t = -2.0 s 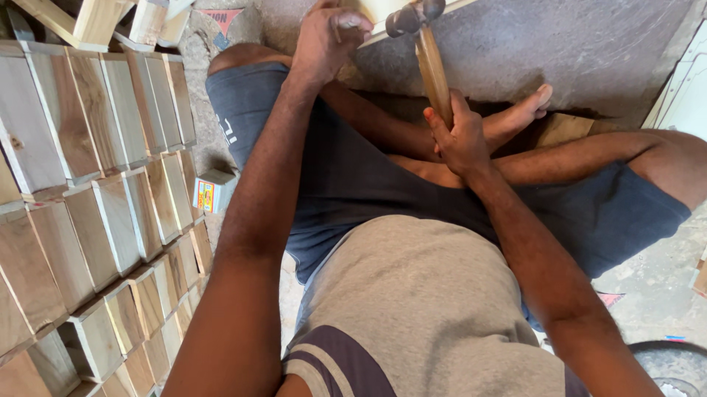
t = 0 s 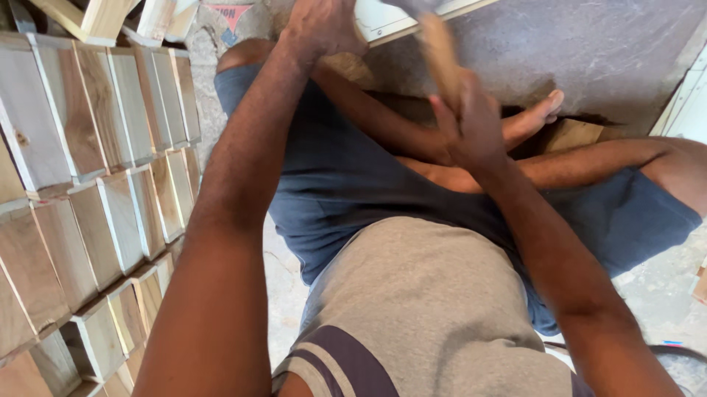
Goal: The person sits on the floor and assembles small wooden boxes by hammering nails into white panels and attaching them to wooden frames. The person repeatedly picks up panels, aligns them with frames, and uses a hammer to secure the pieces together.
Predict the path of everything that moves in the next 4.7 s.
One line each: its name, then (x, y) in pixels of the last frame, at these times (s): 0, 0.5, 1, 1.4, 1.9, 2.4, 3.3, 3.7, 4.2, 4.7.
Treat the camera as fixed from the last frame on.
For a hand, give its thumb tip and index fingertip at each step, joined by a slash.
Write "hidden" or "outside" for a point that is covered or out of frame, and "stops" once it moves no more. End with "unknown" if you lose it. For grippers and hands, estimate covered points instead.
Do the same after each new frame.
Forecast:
hammer with wooden handle: (442, 57) (485, 81) (504, 64) (493, 146) (493, 145) (499, 145) (485, 149) (490, 148) (488, 146) (474, 148)
wooden box with white panel top: hidden (422, 4) (441, 7) (488, 16) outside outside outside stops
right hand: (440, 98)/(450, 86) (471, 117)/(482, 109) (479, 109)/(483, 111) (478, 166)/(482, 173) (481, 167)/(483, 177) (486, 162)/(486, 172) (471, 156)/(490, 129) (471, 154)/(488, 125) (474, 148)/(487, 123) (466, 157)/(481, 134)

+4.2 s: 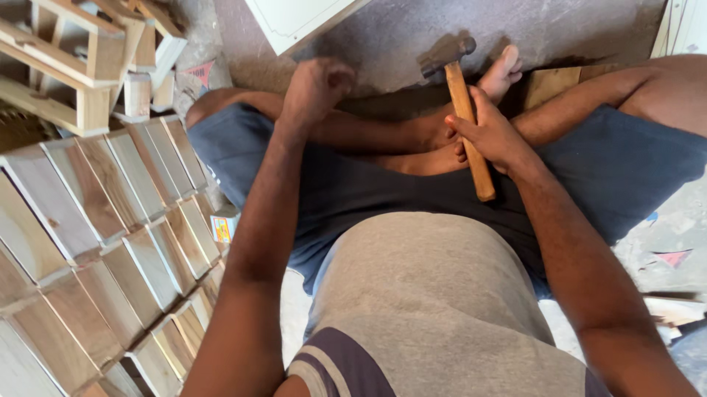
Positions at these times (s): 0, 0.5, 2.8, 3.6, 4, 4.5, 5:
hammer with wooden handle: (464, 110) (456, 116) (469, 6) (515, 57) (469, 99) (476, 78) (462, 76)
wooden box with white panel top: (300, 15) (300, 15) hidden hidden outside outside outside
left hand: (347, 81)/(352, 64) outside unknown
right hand: (447, 118)/(459, 87) (448, 128)/(462, 98) (459, 42)/(476, 20) (495, 94)/(498, 95) (465, 108)/(475, 99) (464, 107)/(478, 109) (456, 106)/(468, 97)

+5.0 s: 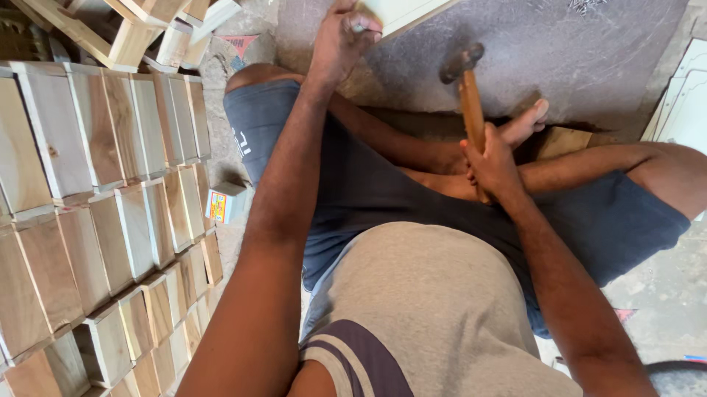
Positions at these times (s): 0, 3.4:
hammer with wooden handle: (473, 114) (516, 30)
wooden box with white panel top: (403, 11) outside
left hand: (377, 32)/(374, 26) (368, 53)/outside
right hand: (462, 139)/(473, 135) (490, 69)/(497, 64)

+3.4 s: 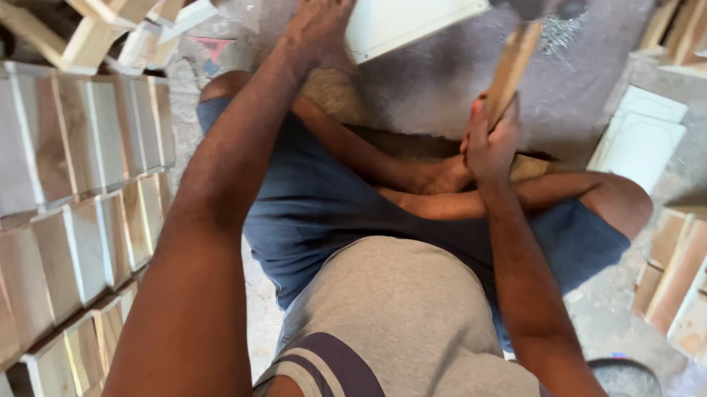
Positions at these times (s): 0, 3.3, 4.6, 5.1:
hammer with wooden handle: (508, 75) (460, 186) stops
open wooden box frame with two-tone bottom: hidden outside (396, 45) (396, 45)
white panel with black border line: (641, 149) (641, 149) (641, 149) outside
left hand: (354, 72)/outside (258, 151)/(244, 128) (261, 103)/(244, 83) (254, 108)/(234, 83)
right hand: (473, 104)/(479, 100) outside (578, 216)/(613, 207) (623, 255)/(628, 249)

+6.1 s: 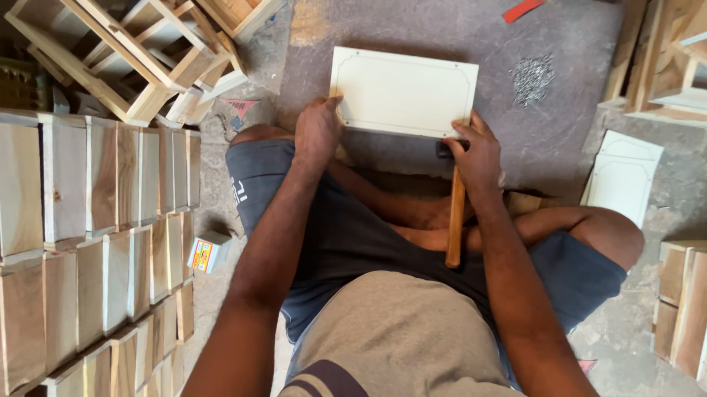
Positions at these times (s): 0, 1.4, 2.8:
white panel with black border line: (403, 93) (403, 80) (403, 71)
left hand: (334, 115)/(339, 92) (500, 71)/(499, 67) (471, 47)/(474, 41)
right hand: (446, 136)/(455, 114) (450, 134)/(454, 128) (448, 123)/(456, 111)

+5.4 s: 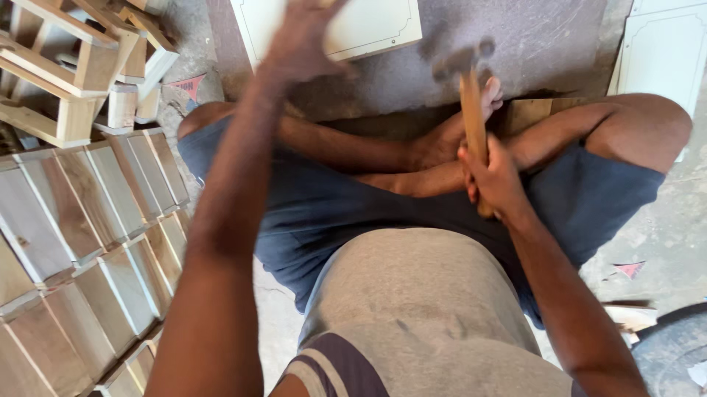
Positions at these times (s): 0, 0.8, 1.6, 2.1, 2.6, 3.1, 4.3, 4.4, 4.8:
hammer with wooden handle: (474, 121) (420, 119) (420, 119) (435, 108) (435, 99) (374, 61) (408, 56) (410, 48) (360, 57)
open wooden box frame with two-tone bottom: hidden (327, 35) outside outside (352, 19) hidden hidden hidden hidden
white panel with black border line: (331, 17) outside outside outside (344, 7) (342, 9) (324, 22) (323, 24) (334, 21)
left hand: (351, 75)/outside (331, 36)/outside unknown
right hand: (462, 150)/(465, 150) (468, 275)/(444, 241) (489, 235)/(483, 219) (428, 144)/(444, 90) (414, 123)/(422, 129) (364, 99)/(377, 84) (389, 99)/(399, 89) (394, 107)/(399, 90) (362, 90)/(367, 69)

